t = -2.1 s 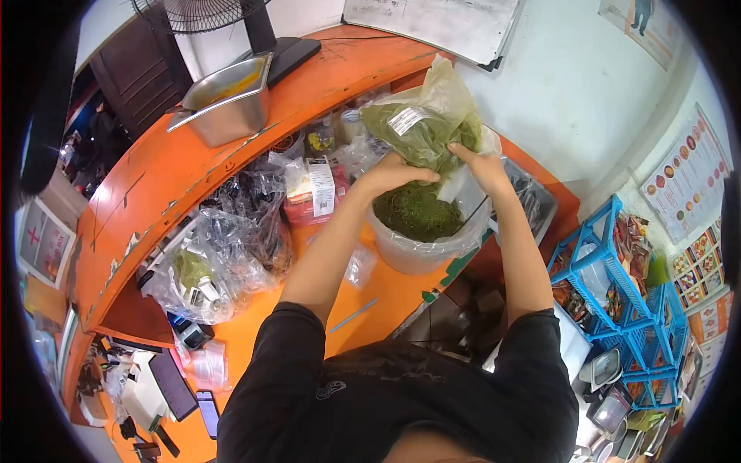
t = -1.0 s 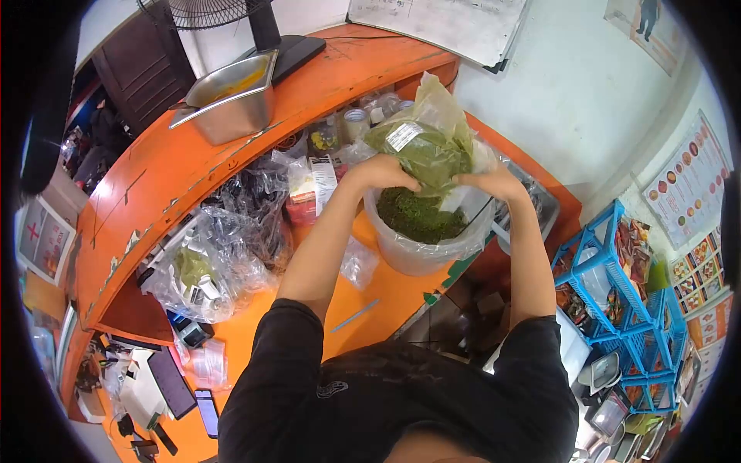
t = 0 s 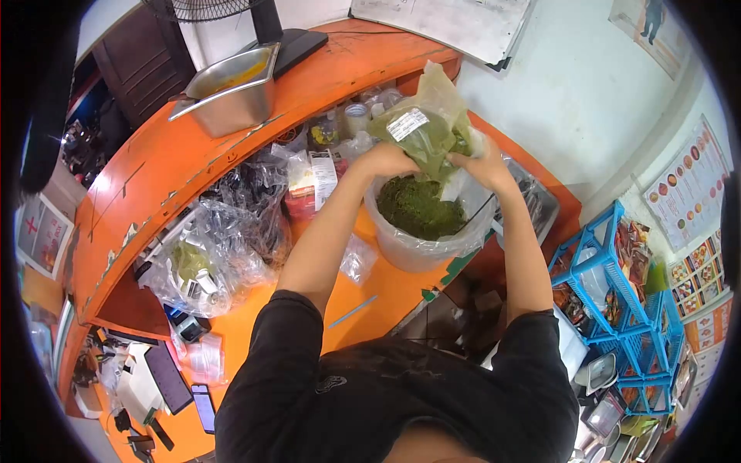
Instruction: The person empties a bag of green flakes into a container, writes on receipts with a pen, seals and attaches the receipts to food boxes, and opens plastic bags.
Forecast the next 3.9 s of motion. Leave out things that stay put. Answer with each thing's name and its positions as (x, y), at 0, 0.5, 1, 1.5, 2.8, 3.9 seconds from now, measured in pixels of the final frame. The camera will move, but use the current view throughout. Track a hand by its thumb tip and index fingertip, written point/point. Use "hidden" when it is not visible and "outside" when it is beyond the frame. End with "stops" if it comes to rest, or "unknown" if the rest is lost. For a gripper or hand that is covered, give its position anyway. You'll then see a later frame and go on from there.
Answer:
left hand: (420, 169)/(421, 157) (414, 173)/(417, 159) (418, 179)/(418, 158) (418, 175)/(417, 147) (414, 171)/(416, 151) (396, 100)/(395, 91)
right hand: (452, 157)/(453, 131) (449, 157)/(451, 127) (454, 158)/(453, 130) (450, 149)/(447, 121) (462, 127)/(458, 120) (499, 134)/(490, 125)

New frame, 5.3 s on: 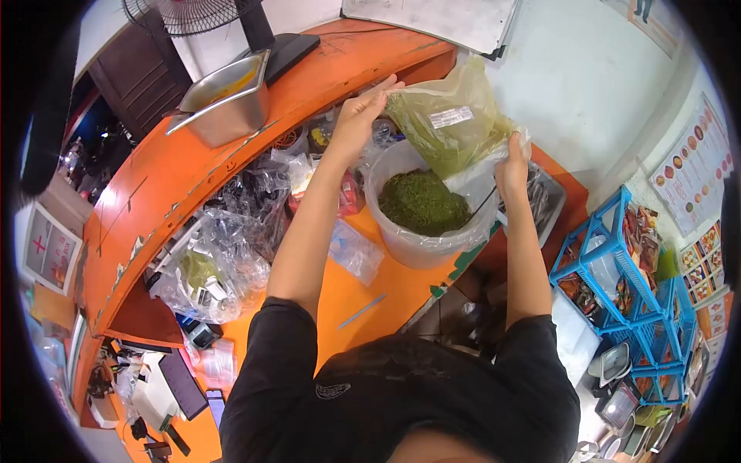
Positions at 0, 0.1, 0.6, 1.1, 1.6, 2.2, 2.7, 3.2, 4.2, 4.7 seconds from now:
labelled plastic bag of green flakes: (452, 122) (449, 123) (448, 125) (451, 133) (440, 134) (441, 135) (432, 126) stops
left hand: (384, 90)/(401, 88) (386, 96)/(401, 93) (384, 101)/(393, 96) (376, 95)/(374, 90) (389, 135)/(387, 132) (408, 93)/(408, 92) (381, 79)/(382, 90) (397, 87)/(400, 90) (388, 84)/(386, 84) (388, 88)/(390, 90)
right hand: (515, 133)/(505, 125) (514, 134)/(506, 124) (512, 130)/(507, 121) (515, 133)/(507, 122) (499, 130)/(484, 120) (496, 150)/(487, 144) (487, 148)/(482, 137) (463, 151)/(464, 146) (479, 149)/(479, 143) (480, 152)/(479, 149)

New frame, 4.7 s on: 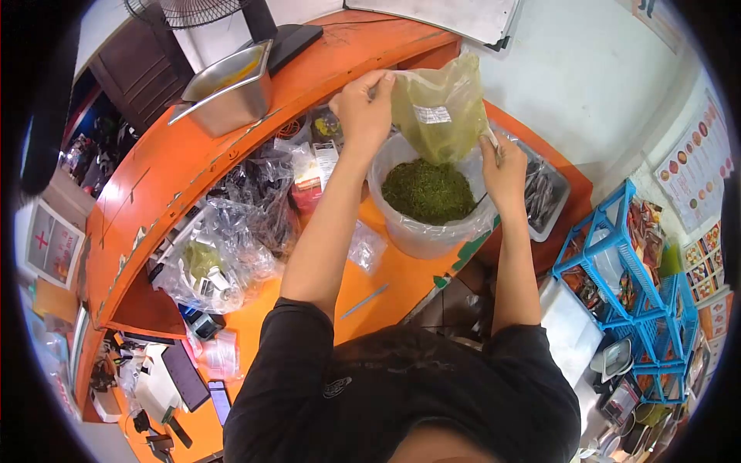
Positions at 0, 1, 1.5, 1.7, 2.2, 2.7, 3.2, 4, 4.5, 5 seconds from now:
labelled plastic bag of green flakes: (440, 112) (450, 110) (449, 106) (448, 104) (416, 99) (396, 109) (429, 114) (384, 127) (362, 182) (258, 269)
left hand: (391, 76)/(393, 78) (409, 68)/(404, 65) (410, 68)/(408, 68) (403, 65)/(401, 65) (355, 78)/(359, 77) (343, 91)/(347, 90) (395, 109)/(407, 110) (397, 142)/(369, 118) (363, 190)/(371, 174) (281, 268)/(274, 244)
right hand: (484, 141)/(483, 138) (493, 139)/(494, 141) (491, 138)/(491, 139) (489, 138)/(488, 135) (463, 125)/(467, 131) (437, 117)/(440, 120) (465, 111)/(463, 114) (440, 156)/(448, 129) (393, 217)/(410, 160) (288, 289)/(276, 269)

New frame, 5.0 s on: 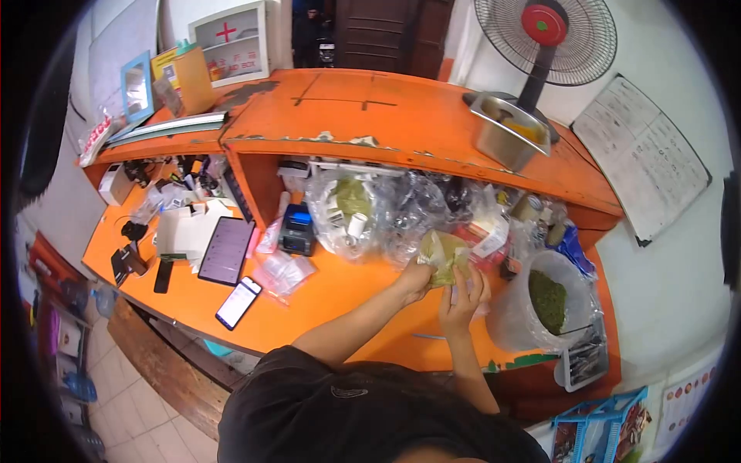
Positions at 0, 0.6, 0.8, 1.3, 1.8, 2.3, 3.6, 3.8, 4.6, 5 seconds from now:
labelled plastic bag of green flakes: (442, 257) (357, 277) (349, 258) (357, 197) stops
left hand: (437, 268)/(444, 248) (358, 287)/(366, 276) (354, 274)/(356, 263) (361, 213)/(359, 206) (365, 222)/(363, 223) (345, 208)/(342, 186) (341, 263)/(349, 249) (349, 241)/(347, 224) (352, 193)/(350, 203) (355, 186)/(355, 194)
right hand: (448, 287)/(456, 269) (371, 295)/(374, 281) (360, 283)/(362, 266) (380, 287)/(382, 278) (383, 309)/(382, 304) (383, 312)/(383, 309) (363, 278)/(368, 264) (348, 295)/(352, 279) (378, 256)/(394, 243) (326, 249)/(329, 238)

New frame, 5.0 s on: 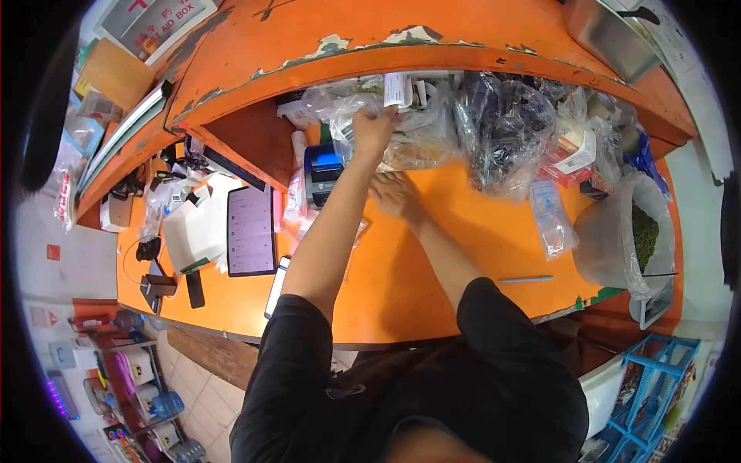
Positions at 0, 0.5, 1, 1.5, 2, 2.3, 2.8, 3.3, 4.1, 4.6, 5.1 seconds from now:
large clear bag of trash: (396, 125) (392, 133) (392, 141) stops
small curled white label paper: (397, 89) (397, 89) (397, 89) (397, 89) (397, 89) (397, 89) (397, 89) (421, 215) (399, 129) hidden hidden
small clear plastic pouch: hidden hidden hidden hidden hidden hidden hidden (315, 229) (295, 235) (474, 263) (521, 279)
left hand: (394, 105)/(396, 116) (409, 155)/(410, 159) (363, 262)/(360, 249) (301, 323)/(302, 309) (286, 400)/(262, 392) (301, 406)/(283, 404) (313, 374)/(299, 369) (319, 243)/(301, 230) (298, 241)/(296, 239) (470, 266)/(464, 250) (513, 264)/(504, 245)
right hand: (372, 192)/(372, 176) (401, 271)/(393, 257) (396, 298)/(386, 284) (368, 310)/(369, 276) (275, 383)/(267, 390) (279, 381)/(279, 382) (379, 263)/(381, 247) (408, 222)/(409, 206) (399, 168)/(410, 127) (475, 281)/(466, 283) (526, 303)/(518, 305)

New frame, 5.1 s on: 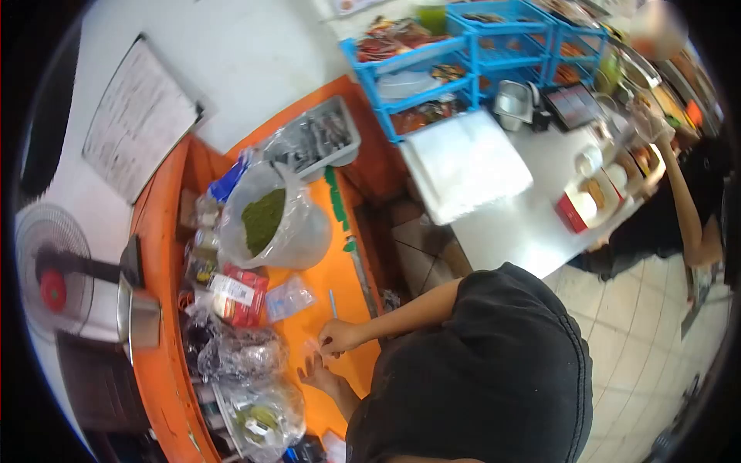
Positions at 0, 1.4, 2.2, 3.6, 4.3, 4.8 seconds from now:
light blue pen: (333, 304) (330, 304) (497, 231) (558, 241) (536, 236) (546, 228)
long printed receipt: (588, 160) (581, 158) (508, 233) stops
small clear plastic pouch: (315, 350) hidden (328, 384) stops
left hand: (306, 357)/(298, 363) (352, 315)/(346, 322) (513, 254)/(508, 232) stops
right hand: (323, 352)/(329, 354) (587, 166)/(591, 161) (515, 232)/(515, 231) (546, 224)/(534, 234) (513, 239)/(517, 239) (521, 232)/(523, 231)

